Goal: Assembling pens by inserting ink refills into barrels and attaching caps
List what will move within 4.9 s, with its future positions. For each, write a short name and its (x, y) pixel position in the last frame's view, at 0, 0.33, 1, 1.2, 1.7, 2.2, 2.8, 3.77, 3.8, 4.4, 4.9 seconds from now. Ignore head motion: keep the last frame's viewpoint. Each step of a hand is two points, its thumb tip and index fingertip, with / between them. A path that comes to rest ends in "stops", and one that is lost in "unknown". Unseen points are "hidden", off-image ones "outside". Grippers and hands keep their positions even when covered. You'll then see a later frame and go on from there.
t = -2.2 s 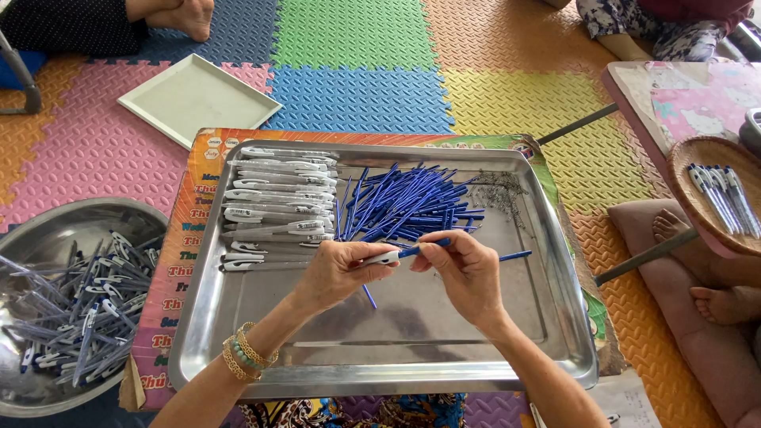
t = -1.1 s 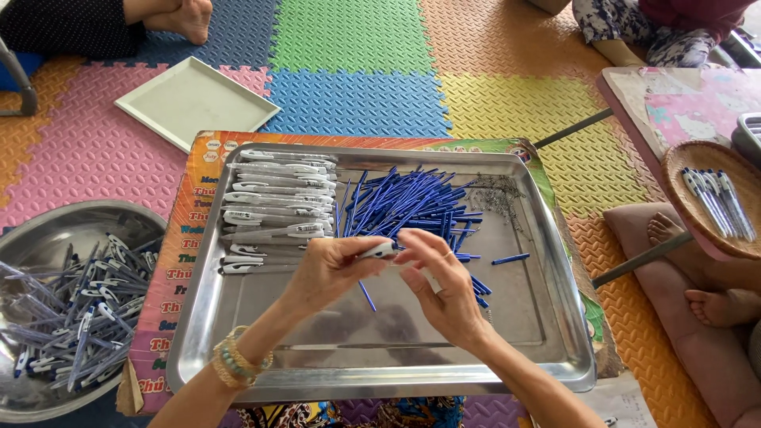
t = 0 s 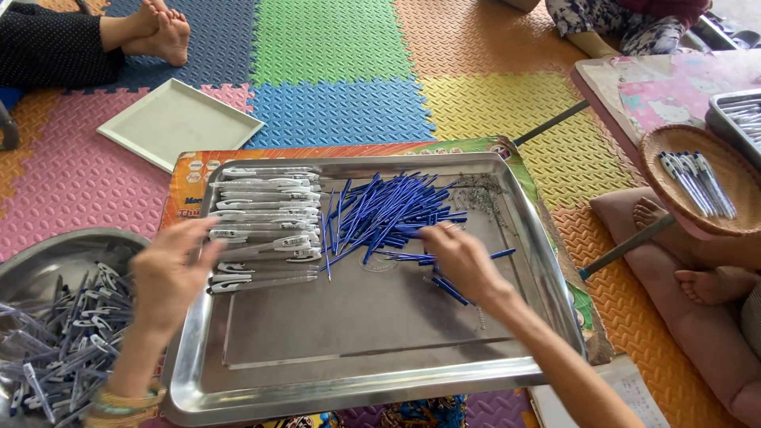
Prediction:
clear pen barrel with white clip: (263, 283) (263, 283) (263, 283) (263, 283) (263, 283) (268, 280) (273, 266) (329, 247) (329, 247) (353, 243) (345, 240)
thin blue ink refill: (426, 238) (457, 230) (455, 246) (456, 244) (453, 246) (442, 254) (439, 258) (435, 272) (435, 272) (429, 248) hidden
left hand: (223, 246)/(215, 220) (373, 262)/(381, 249) (408, 271)/(413, 259) (400, 272)/(407, 257) (402, 274)/(408, 259) (294, 283)/(297, 268) (274, 277)/(275, 266) (314, 243)/(316, 235) (315, 243)/(317, 235) (341, 244)/(352, 248) (357, 256)/(352, 236)
right hand: (438, 243)/(421, 237) (470, 236)/(470, 231) (447, 250)/(440, 242) (450, 249)/(449, 240) (445, 251)/(446, 243) (429, 259)/(429, 254) (427, 262)/(426, 257) (414, 273)/(420, 267) (415, 273)/(420, 267) (399, 245)/(406, 244) (380, 254)/(372, 240)

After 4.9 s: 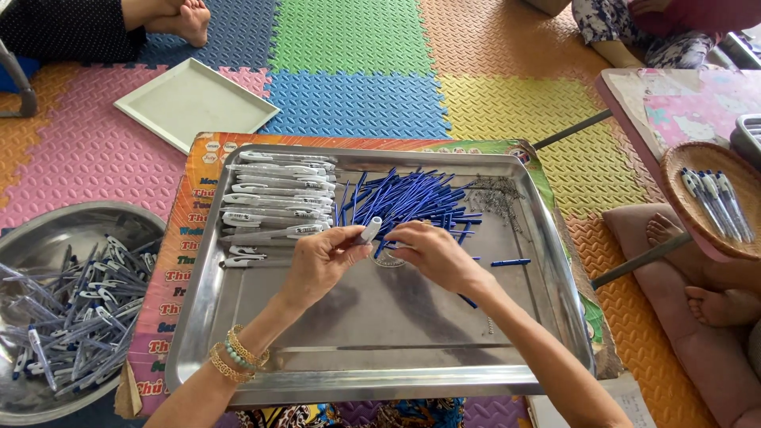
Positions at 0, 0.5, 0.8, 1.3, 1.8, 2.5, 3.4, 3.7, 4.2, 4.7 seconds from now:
clear pen barrel with white clip: (366, 234) (355, 239) (361, 250) (375, 260) (377, 261) (381, 263) (376, 253) (379, 256) (365, 249) (55, 252)
short blue pen plunger: hidden hidden (397, 244) (427, 250) (428, 240) (423, 250) (404, 243) (397, 239) (385, 234) (61, 232)
left hand: (372, 250)/(368, 230) (372, 257)/(366, 228) (373, 262)/(377, 248) (375, 265)/(393, 241) (375, 269)/(395, 245) (382, 272)/(400, 254) (378, 262)/(391, 246) (378, 261)/(394, 247) (365, 258)/(373, 241) (67, 260)/(48, 241)
right hand: (394, 250)/(387, 236) (379, 260)/(375, 252) (397, 255)/(402, 240) (421, 253)/(419, 245) (431, 239)/(426, 229) (417, 254)/(413, 242) (417, 253)/(407, 232) (411, 261)/(401, 242) (418, 233)/(413, 218) (402, 238)/(413, 220)

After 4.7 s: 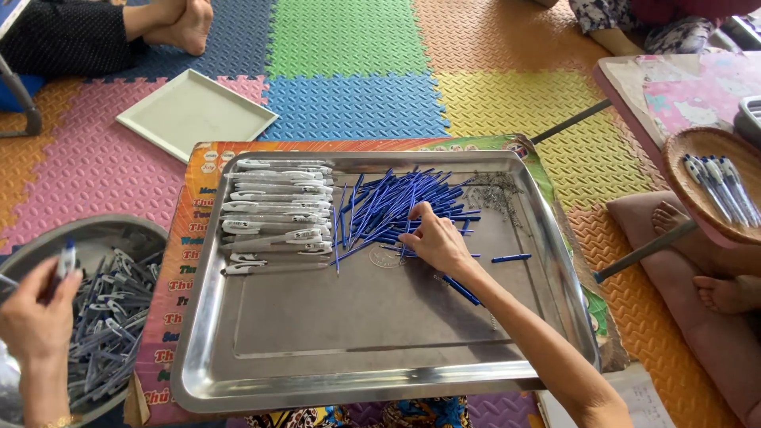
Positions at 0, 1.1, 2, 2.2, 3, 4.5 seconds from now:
clear pen barrel with white clip: hidden hidden hidden hidden (291, 239) (379, 250)
thin blue ink refill: (413, 208) (510, 266) (477, 275) (467, 275) (454, 259) hidden
left hand: (77, 272)/(58, 254) (435, 286)/(434, 281) (426, 278)/(426, 279) (425, 284)/(423, 282) (311, 245)/(317, 235) (381, 257)/(389, 241)
right hand: (402, 238)/(413, 219) (490, 266)/(488, 265) (463, 276)/(459, 275) (451, 276)/(448, 273) (432, 263)/(432, 256) (457, 225)/(455, 214)

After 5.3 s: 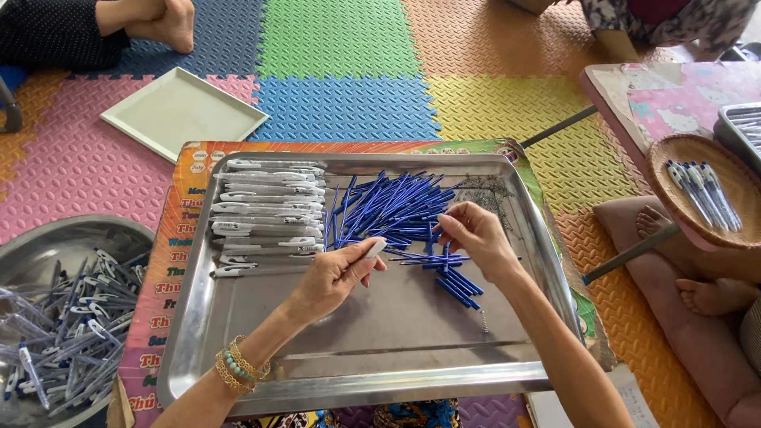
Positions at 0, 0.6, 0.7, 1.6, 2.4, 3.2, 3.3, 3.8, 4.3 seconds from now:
clear pen barrel with white clip: (369, 253) (358, 264) (359, 264) (363, 269) (367, 267) (52, 281) (65, 313) hidden hidden
thin blue ink refill: hidden hidden hidden hidden hidden (416, 257) (417, 254) (425, 249) (442, 287)
short blue pen plunger: (441, 226) (403, 253) (410, 245) (400, 250) (389, 255) (59, 264) hidden hidden hidden
small metal spring: hidden hidden hidden hidden hidden (367, 304) (367, 304) (367, 304) (314, 284)
left hand: (374, 261)/(384, 240) (381, 273)/(386, 263) (378, 272)/(387, 250) (380, 278)/(388, 254) (378, 275)/(387, 256) (64, 286)/(48, 268) (85, 296)/(68, 287) (212, 262)/(225, 245) (300, 294)/(315, 283)
right hand: (443, 219)/(444, 219) (420, 237)/(415, 233) (431, 231)/(425, 227) (417, 244)/(411, 232) (395, 261)/(388, 244) (426, 260)/(424, 248) (427, 260)/(414, 252) (424, 254)/(417, 231) (435, 290)/(417, 273)

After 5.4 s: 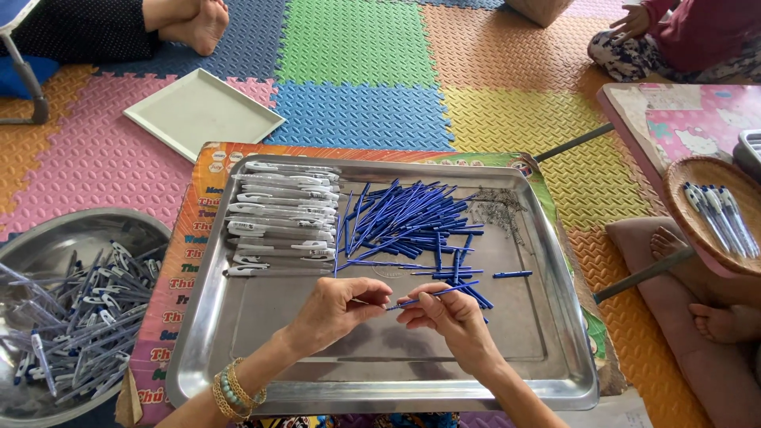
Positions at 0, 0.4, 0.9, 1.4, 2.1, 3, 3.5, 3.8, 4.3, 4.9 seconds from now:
clear pen barrel with white clip: (277, 271) (281, 274) (322, 253) (347, 265) (393, 280) (387, 289) (381, 288) (382, 291) (388, 292) (392, 289)
thin blue ink refill: (434, 295) (437, 294) (438, 310) (445, 307) (462, 277) hidden hidden hidden hidden hidden
short blue pen plunger: hidden hidden hidden hidden hidden (421, 295) (445, 273) (434, 279) (432, 280) (418, 280)
small metal spring: (389, 308) (397, 305) (390, 301) (400, 290) hidden hidden hidden hidden hidden hidden
left hand: (385, 314)/(391, 294) (291, 289)/(295, 273) (313, 241)/(309, 221) (334, 256)/(329, 244) (391, 308)/(386, 270) (401, 312)/(402, 286) (395, 301)/(404, 281) (397, 302)/(403, 297) (396, 300)/(406, 286) (397, 299)/(406, 283)
right hand: (423, 299)/(407, 300) (427, 297)/(413, 297) (422, 311)/(408, 300) (419, 301)/(408, 294) (433, 279)/(426, 268) (437, 302)/(420, 289) (459, 277)/(454, 265) (445, 280)/(441, 270) (430, 281)/(426, 273) (422, 296)/(420, 266)

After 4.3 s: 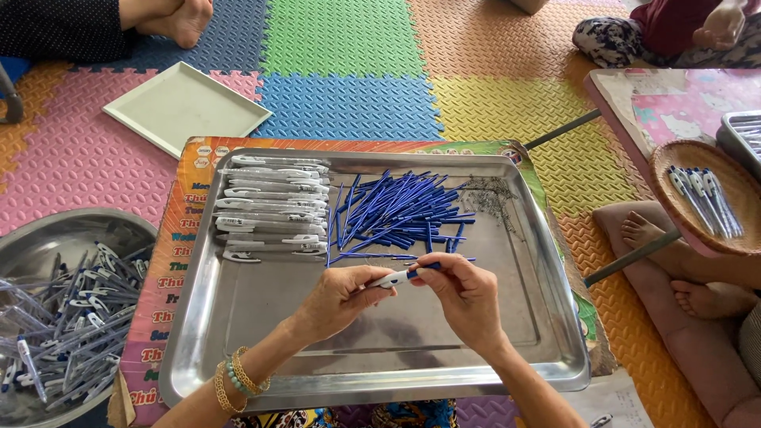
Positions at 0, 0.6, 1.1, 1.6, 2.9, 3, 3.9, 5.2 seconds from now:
clear pen barrel with white clip: (380, 283) (384, 280) (311, 258) (283, 255) hidden hidden hidden hidden
thin blue ink refill: hidden hidden hidden hidden hidden hidden (495, 209) (450, 260)
short blue pen plunger: (423, 270) (410, 271) (334, 229) (304, 241) hidden hidden hidden hidden
left hand: (389, 292)/(398, 277) (390, 290)/(398, 274) (312, 258)/(327, 245) (277, 272)/(287, 250) (96, 286)/(66, 260) (100, 279)/(60, 251) (351, 264)/(360, 246) (381, 275)/(380, 267)
right hand: (422, 271)/(418, 263) (414, 286)/(411, 256) (423, 267)/(418, 251) (388, 260)/(384, 221) (403, 258)/(381, 248) (409, 247)/(387, 240) (503, 232)/(504, 228) (461, 257)/(445, 249)

